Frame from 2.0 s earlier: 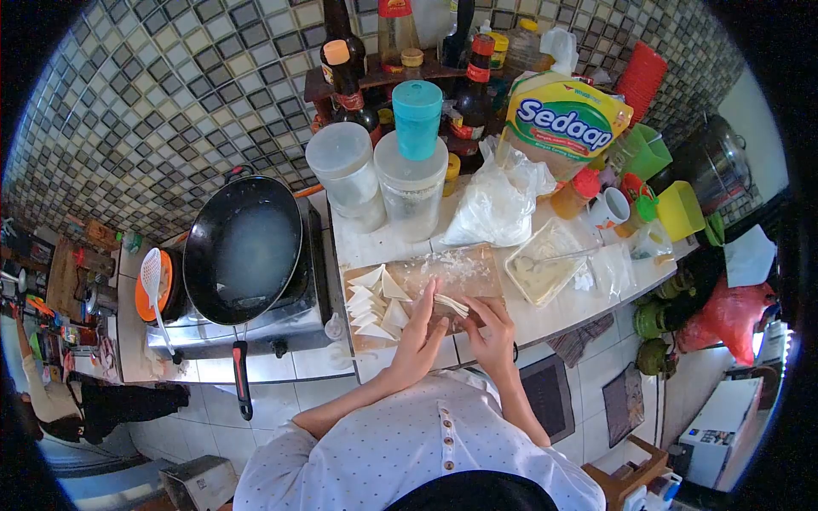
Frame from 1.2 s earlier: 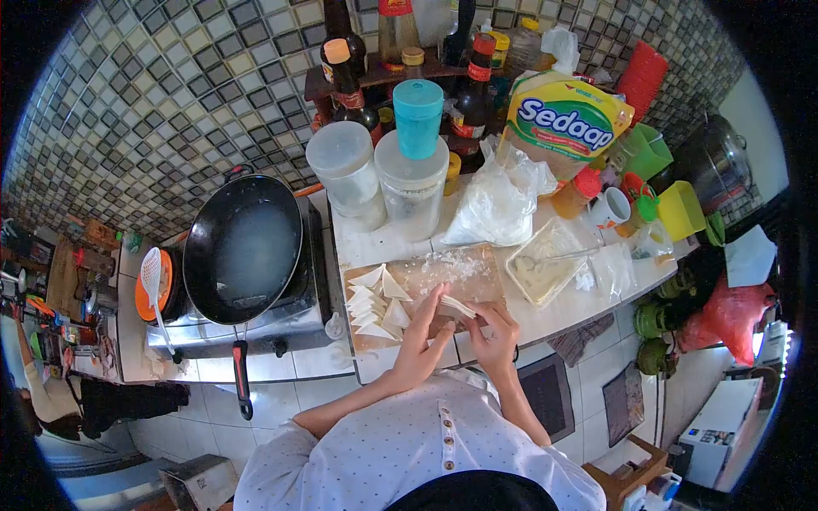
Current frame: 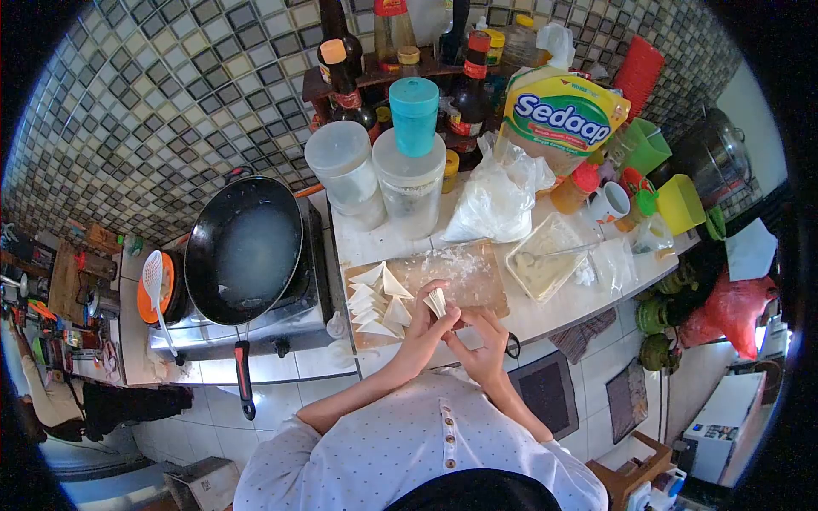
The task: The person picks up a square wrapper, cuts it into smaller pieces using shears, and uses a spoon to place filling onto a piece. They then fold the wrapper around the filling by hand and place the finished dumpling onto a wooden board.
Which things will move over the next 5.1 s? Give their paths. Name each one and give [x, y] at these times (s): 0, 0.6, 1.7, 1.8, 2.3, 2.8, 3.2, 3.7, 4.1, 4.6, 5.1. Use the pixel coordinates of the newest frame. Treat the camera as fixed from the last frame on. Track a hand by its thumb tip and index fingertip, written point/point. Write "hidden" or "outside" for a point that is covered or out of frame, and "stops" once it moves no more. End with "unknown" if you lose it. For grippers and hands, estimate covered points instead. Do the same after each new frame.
right hand: [446, 332]/[454, 314] [449, 333]/[457, 309] [463, 320]/[463, 304] [467, 316]/[466, 303] [456, 329]/[459, 312] [454, 328]/[457, 311] [461, 323]/[462, 309] [463, 322]/[462, 309] [453, 328]/[459, 310] stops

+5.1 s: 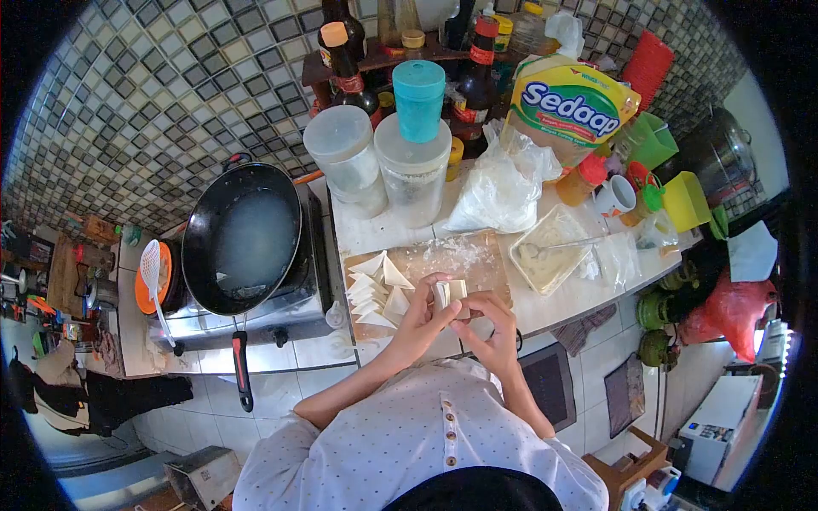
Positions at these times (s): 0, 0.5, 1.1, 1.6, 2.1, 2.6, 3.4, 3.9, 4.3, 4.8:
right hand: [456, 325]/[461, 304] [460, 324]/[462, 304] [468, 321]/[467, 301] [461, 326]/[474, 285] [459, 332]/[467, 291] stops

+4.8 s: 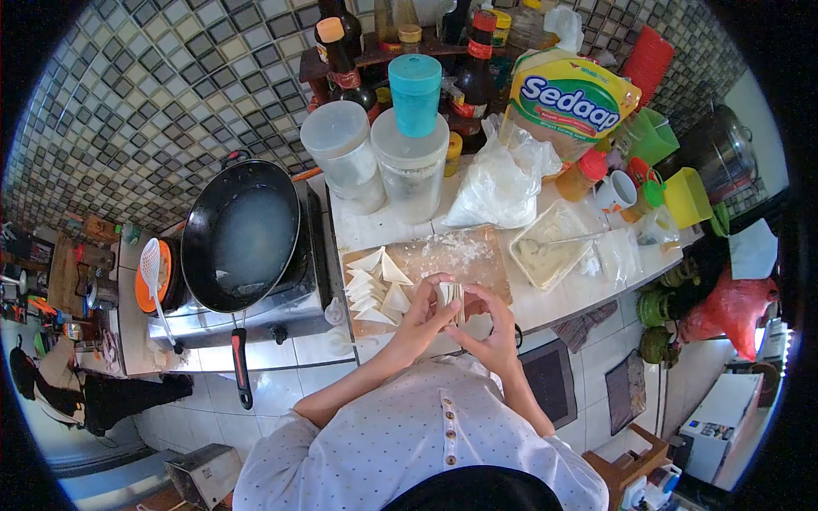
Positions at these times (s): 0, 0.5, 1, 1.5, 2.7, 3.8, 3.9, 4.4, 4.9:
stack of small square wrappers: [451, 295] [451, 293] [451, 295] [451, 298] [465, 290] [450, 262] stops
metal spoon: [562, 241] [562, 241] [562, 241] [562, 241] [562, 241] [562, 241] [568, 241] [570, 264] [573, 284]
left hand: [456, 301]/[452, 278] [456, 303]/[452, 275] [457, 304]/[454, 276] [457, 305]/[453, 275] [444, 302]/[449, 276] [431, 266]/[430, 253] [433, 264]/[431, 254] [433, 257]/[427, 249] [431, 264]/[438, 253]
right hand: [450, 331]/[466, 287] [450, 330]/[466, 286] [449, 331]/[465, 287] [448, 331]/[465, 288] [480, 296]/[480, 279] [608, 240]/[608, 231] [607, 239]/[605, 231] [602, 282]/[590, 279] [603, 300]/[592, 296]

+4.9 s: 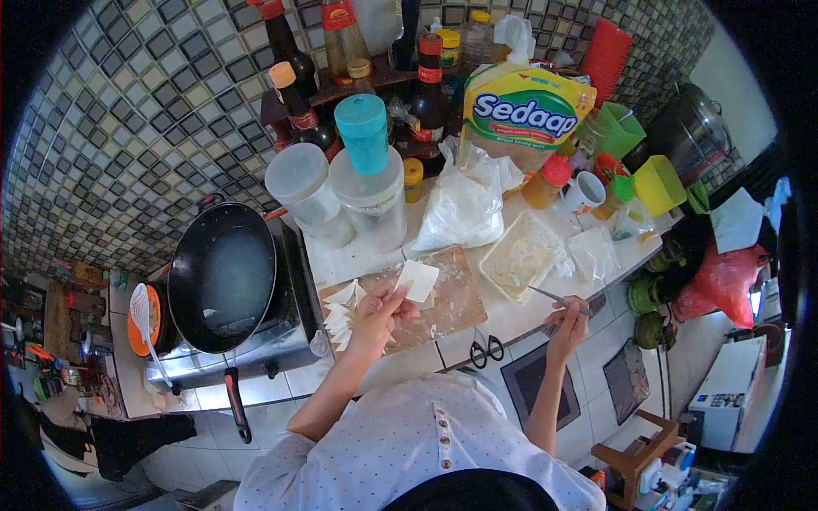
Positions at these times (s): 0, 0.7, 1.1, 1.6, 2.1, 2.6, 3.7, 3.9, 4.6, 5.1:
single square dumpling wrapper: [417, 281] [425, 291] [430, 294] [444, 288] stops
metal spoon: [544, 293] [532, 289] [532, 288] [536, 282] [496, 290] [502, 289] stops
left hand: [400, 292]/[407, 280] [408, 299]/[420, 292] [413, 302]/[425, 299] [425, 298]/[438, 295] [423, 299]/[437, 290] [422, 300]/[435, 292] stops
right hand: [578, 304]/[566, 301] [566, 293]/[554, 294] [567, 296]/[557, 297] [592, 300]/[571, 293] [568, 308]/[536, 304] [580, 310]/[544, 304] [581, 307]/[549, 304] stops

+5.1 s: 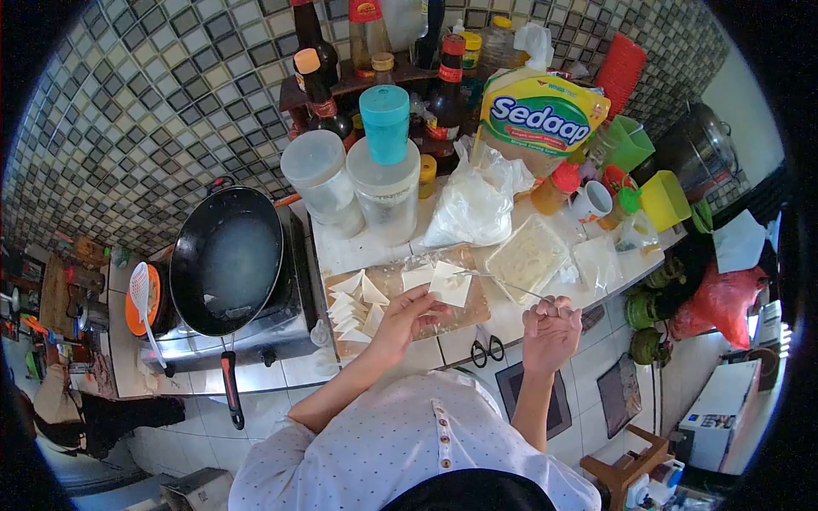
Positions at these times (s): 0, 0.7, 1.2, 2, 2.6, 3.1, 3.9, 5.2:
metal spoon: [511, 285] [561, 286] [552, 289] [540, 302] [539, 295] [516, 296] [507, 296] [509, 291]
right hand: [581, 310]/[558, 305] [601, 319]/[586, 307] [588, 315]/[568, 304] [581, 322]/[560, 316] [579, 311]/[564, 312] [584, 318]/[548, 314] [588, 323]/[541, 317] [592, 323]/[553, 314]

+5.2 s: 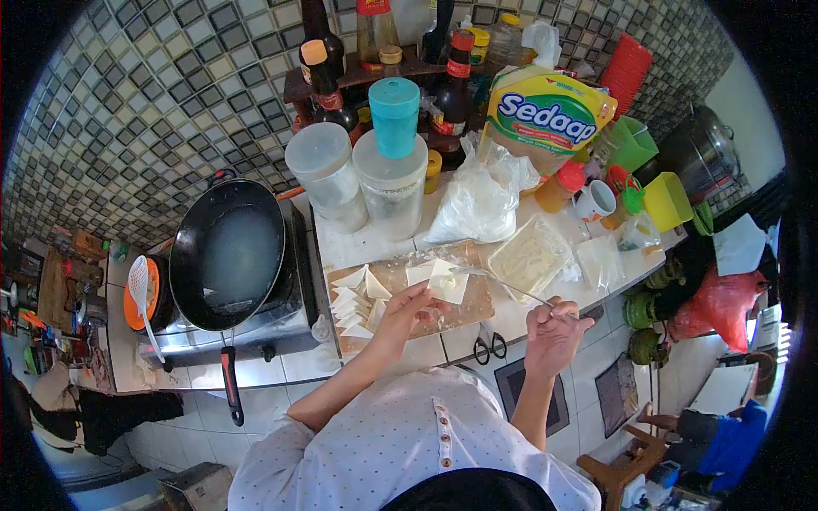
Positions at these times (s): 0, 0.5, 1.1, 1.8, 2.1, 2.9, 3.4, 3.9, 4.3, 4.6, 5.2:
single square dumpling wrapper: [447, 281] [446, 281] [454, 287] [455, 303] [456, 302] [454, 306] [455, 308] [454, 310] [454, 316] stops
metal spoon: [515, 289] [554, 287] [544, 283] stops
left hand: [427, 292]/[442, 287] [426, 290]/[441, 285] [432, 295]/[447, 291] [428, 300]/[452, 303] [448, 313]/[461, 313] [452, 321]/[452, 325] [450, 320]/[449, 324] [451, 317]/[445, 325] [446, 315]/[441, 322] [443, 314]/[445, 321] [433, 305]/[446, 307]
right hand: [597, 322]/[558, 312] [598, 311]/[577, 300] [521, 309]/[524, 298] [462, 327]/[466, 320] [465, 319]/[474, 315] [467, 309]/[478, 307] [467, 309]/[476, 306] [466, 309]/[470, 310] [466, 317]/[473, 319] [466, 320]/[472, 323] [463, 325]/[469, 325]

